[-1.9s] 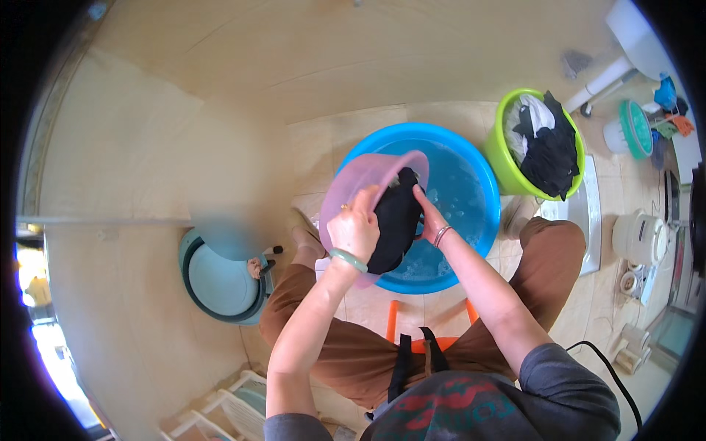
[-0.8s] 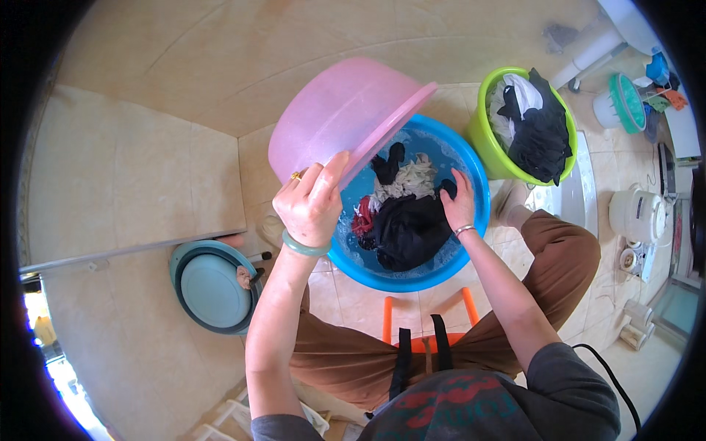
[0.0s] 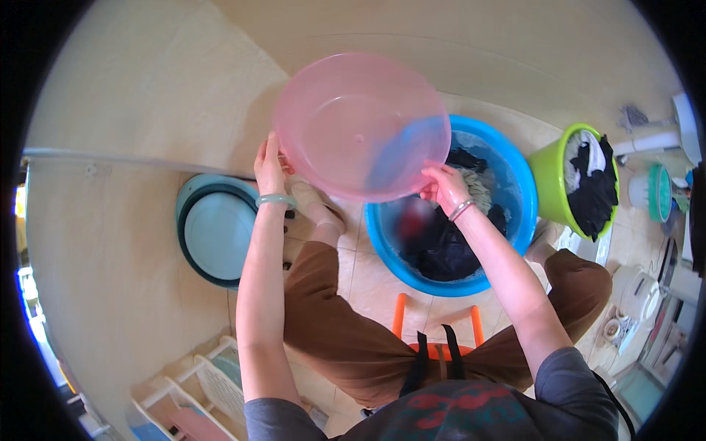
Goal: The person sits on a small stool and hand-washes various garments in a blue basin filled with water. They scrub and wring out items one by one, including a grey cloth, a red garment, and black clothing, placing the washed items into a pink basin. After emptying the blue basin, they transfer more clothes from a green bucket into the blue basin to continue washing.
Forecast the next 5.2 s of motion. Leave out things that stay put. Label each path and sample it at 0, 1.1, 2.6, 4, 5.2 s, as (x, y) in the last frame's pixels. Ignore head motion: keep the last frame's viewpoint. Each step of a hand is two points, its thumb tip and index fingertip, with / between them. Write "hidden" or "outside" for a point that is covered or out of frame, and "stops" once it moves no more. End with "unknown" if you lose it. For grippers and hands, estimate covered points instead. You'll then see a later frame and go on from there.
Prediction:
pink plastic basin: (361, 127) (324, 149) stops
small beige cloth: hidden (271, 226) (413, 207) (449, 216) (444, 223)
left hand: (278, 137)/(280, 137) (266, 223)/(269, 217) (405, 195)/(417, 193) (425, 195)/(428, 190) (429, 207)/(436, 202)
right hand: (425, 170)/(420, 166) (348, 195)/(348, 197) (411, 180)/(416, 189) (454, 190)/(442, 184) (456, 196)/(461, 215)

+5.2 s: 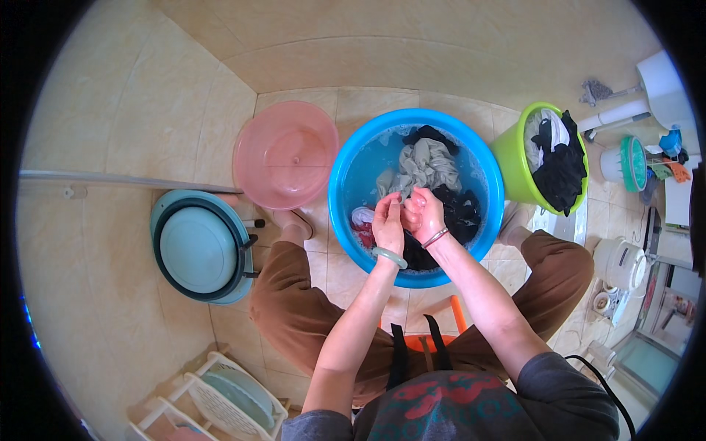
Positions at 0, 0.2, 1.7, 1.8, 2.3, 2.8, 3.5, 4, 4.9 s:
small beige cloth: (407, 213) (406, 216) (221, 234) (218, 247) (236, 268) stops
grey garment: (426, 166) (426, 166) (426, 166) (426, 166) (426, 166) (426, 166) (426, 166) (418, 187) (421, 188)
left hand: (392, 199)/(398, 194) (390, 200)/(395, 195) (222, 224)/(228, 215) (218, 240)/(221, 233) (239, 258)/(234, 259) (237, 266)/(229, 263) (379, 174)/(376, 164) (392, 204)/(387, 185) (387, 195)/(401, 193)
right hand: (417, 185)/(424, 203) (418, 190)/(424, 205) (225, 220)/(226, 204) (223, 220)/(228, 207) (263, 207)/(261, 215) (368, 208)/(362, 211) (425, 187)/(423, 178) (405, 202)/(408, 187) (384, 220)/(389, 208)

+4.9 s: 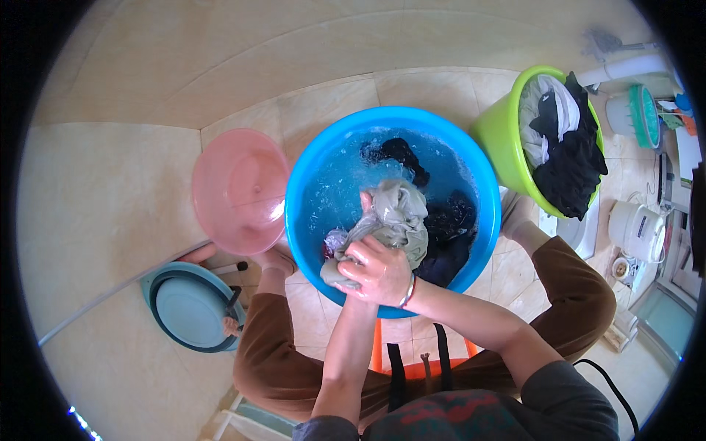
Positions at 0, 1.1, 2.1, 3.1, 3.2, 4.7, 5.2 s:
grey garment: (388, 224) (383, 208) (346, 235) (369, 203) (360, 209) (385, 211) (374, 224)
left hand: (354, 228)/(371, 218) (359, 201)/(357, 196) (326, 224)/(343, 208) (349, 204)/(370, 197) (345, 205)/(367, 195) (377, 227)/(355, 202) (337, 208)/(353, 193)
right hand: (346, 282)/(348, 270) (384, 202)/(389, 190) (334, 248)/(339, 237) (367, 219)/(372, 203) (364, 233)/(369, 216) (398, 201)/(394, 189) (356, 293)/(359, 272)

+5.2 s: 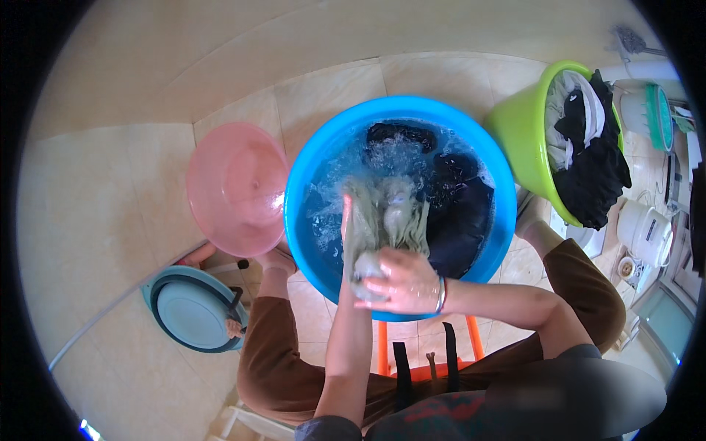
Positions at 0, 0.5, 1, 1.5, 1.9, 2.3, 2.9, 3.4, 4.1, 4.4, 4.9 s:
grey garment: (383, 229) (376, 229) (394, 229) (380, 234) (395, 265) (404, 240) (391, 204) (386, 171) (393, 178) (400, 222) (399, 228)
left hand: (341, 209)/(358, 190) (338, 227)/(354, 210) (357, 214)/(371, 203) (369, 225)/(359, 202) (379, 293)/(375, 266) (340, 253)/(334, 239) (329, 218)/(324, 201) (364, 212)/(371, 189) (356, 224)/(366, 204) (338, 225)/(347, 207) (356, 234)/(366, 214)
right hand: (364, 304)/(367, 282) (341, 279)/(351, 270) (403, 187)/(412, 180) (407, 270)/(407, 259) (389, 222)/(370, 200) (469, 202)/(480, 196) (430, 178)/(434, 161) (399, 199)/(398, 176) (435, 208)/(427, 183) (452, 206)/(444, 189) (422, 209)/(429, 182)

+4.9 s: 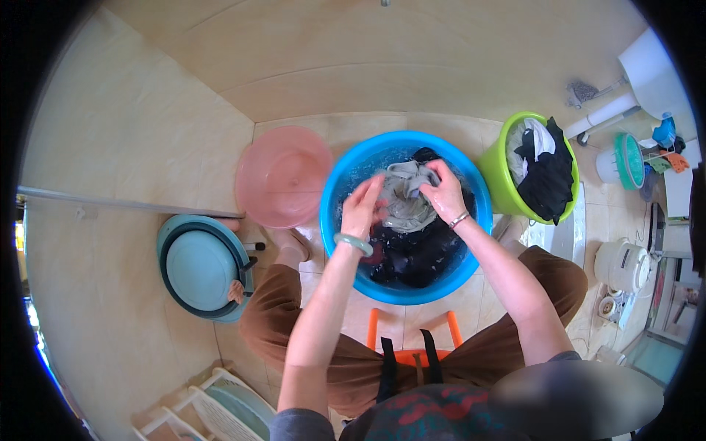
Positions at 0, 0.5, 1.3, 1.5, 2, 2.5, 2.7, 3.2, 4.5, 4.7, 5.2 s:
grey garment: (406, 195) (439, 241) (434, 236) (436, 249) (422, 241) (412, 227) (423, 224) (439, 236) (427, 235) (424, 236) (366, 207)
left hand: (381, 188)/(387, 185) (387, 201)/(418, 201) (417, 233)/(433, 232) (423, 254)/(439, 251) (410, 252)/(442, 246) (410, 227)/(431, 219) (418, 225)/(440, 217) (414, 240)/(457, 228) (451, 247)/(441, 233) (442, 243)/(420, 229) (351, 207)/(369, 204)
right hand: (421, 187)/(427, 170) (490, 249)/(486, 216) (441, 210)/(430, 217) (443, 205)/(422, 213) (436, 220)/(435, 207) (436, 256)/(438, 251) (470, 217)/(458, 198) (475, 196)/(440, 185) (411, 204)/(418, 208) (407, 200)/(414, 206) (386, 201)/(384, 191)

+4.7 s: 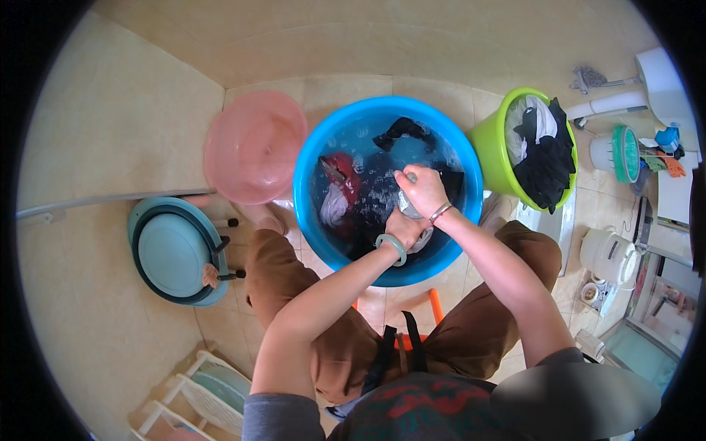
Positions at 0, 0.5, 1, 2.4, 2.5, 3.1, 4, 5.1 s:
grey garment: (413, 215) (350, 179) (280, 170) (280, 146) stops
red garment with pale waistband: (338, 187) (338, 187) (338, 187) (383, 165) (382, 169) (385, 179) (398, 175) (376, 177)
left hand: (432, 222)/(408, 204) (332, 180)/(352, 176) (260, 172)/(274, 160) (358, 201)/(358, 193) (370, 210)/(373, 201) (407, 196)/(394, 190) (368, 194)/(369, 191) (357, 190)/(339, 176)
right hand: (396, 173)/(403, 179) (371, 174)/(370, 161) (309, 153)/(304, 153) (424, 162)/(422, 164) (427, 161)/(422, 163) (420, 161)/(418, 156) (422, 141)/(407, 149) (406, 168)/(416, 157)

